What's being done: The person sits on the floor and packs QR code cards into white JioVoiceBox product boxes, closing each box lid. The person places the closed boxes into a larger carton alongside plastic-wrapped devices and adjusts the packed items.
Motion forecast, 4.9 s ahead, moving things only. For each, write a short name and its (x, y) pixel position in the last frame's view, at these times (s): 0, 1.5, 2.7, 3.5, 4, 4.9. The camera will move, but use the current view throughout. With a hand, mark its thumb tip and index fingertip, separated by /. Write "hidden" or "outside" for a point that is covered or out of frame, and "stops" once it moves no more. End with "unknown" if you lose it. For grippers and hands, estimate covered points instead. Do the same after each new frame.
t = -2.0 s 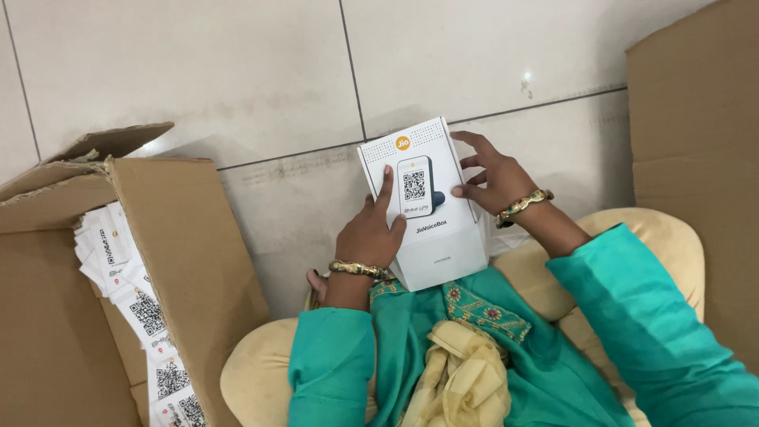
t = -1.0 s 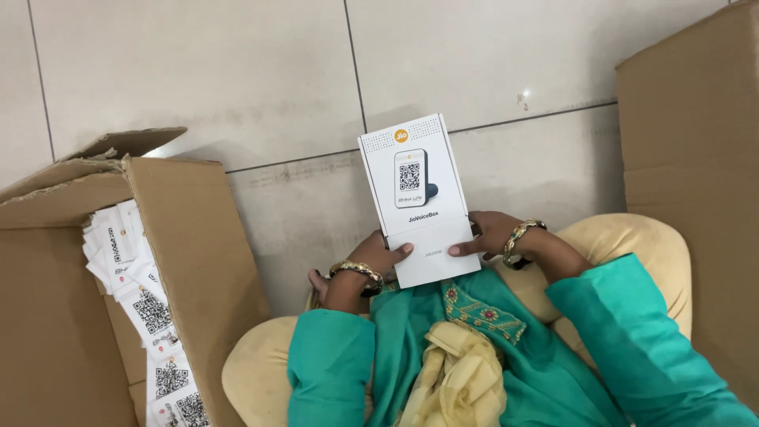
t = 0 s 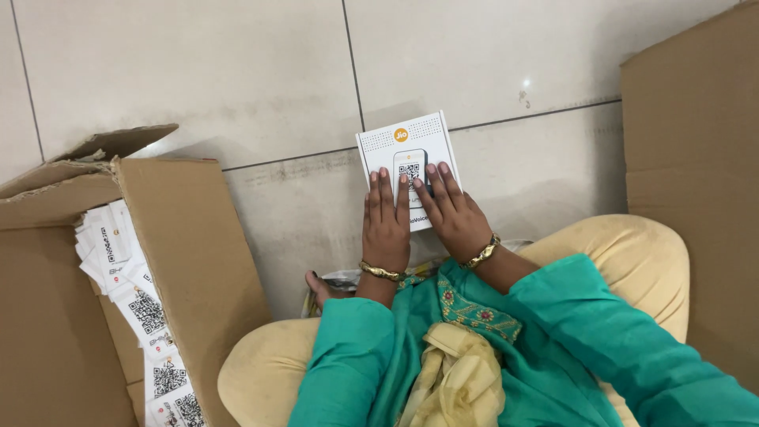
white JioVoiceBox product box: (409, 176) (412, 174) (530, 125) outside outside outside
left hand: (400, 210)/(401, 175) (393, 204)/(398, 203) (422, 194)/(421, 170) outside (737, 421)/(730, 378) (707, 416)/(753, 366)
right hand: (437, 203)/(418, 177) (456, 191)/(454, 207) (577, 204)/(571, 152) outside outside (737, 397)/outside

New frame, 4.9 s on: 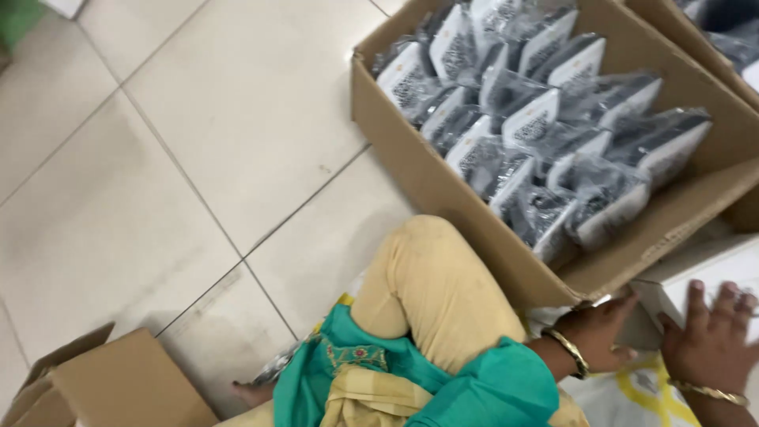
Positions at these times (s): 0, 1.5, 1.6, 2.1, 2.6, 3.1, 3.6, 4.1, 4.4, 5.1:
white JioVoiceBox product box: (706, 291) (659, 298) stops
left hand: (631, 359)/(628, 288) (516, 307)/(523, 265) (518, 315)/(523, 268) (513, 306)/(521, 263) (521, 312)/(524, 264) (520, 319)/(523, 264) (518, 317)/(521, 263) (518, 315)/(520, 265) (509, 305)/(518, 266) (534, 314)/(517, 286)
right hand: (662, 319)/(698, 291) (471, 189)/(481, 152) (471, 191)/(480, 154) (508, 242)/(504, 193) (530, 253)/(507, 202) (533, 254)/(513, 216) (538, 254)/(517, 217) (542, 245)/(539, 241) (541, 258)/(538, 253) (492, 204)/(491, 163)

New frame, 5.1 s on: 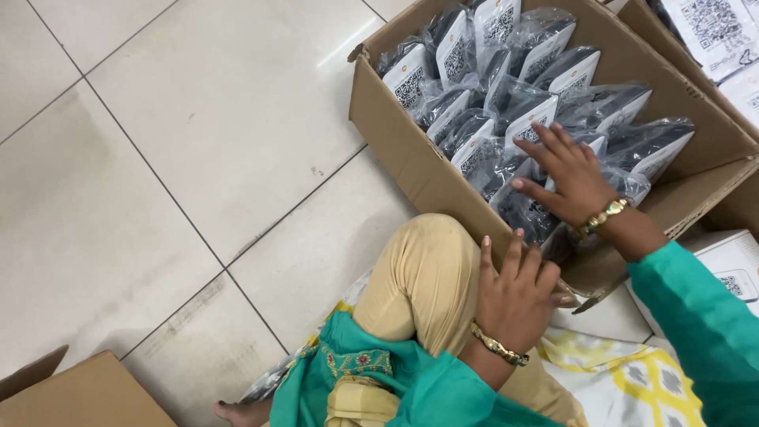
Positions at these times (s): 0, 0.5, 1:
left hand: (566, 298)/(549, 272) (555, 279)/(544, 270) (552, 282)/(542, 276)
right hand: (517, 193)/(514, 153) (476, 191)/(472, 149) (480, 181)/(483, 136)

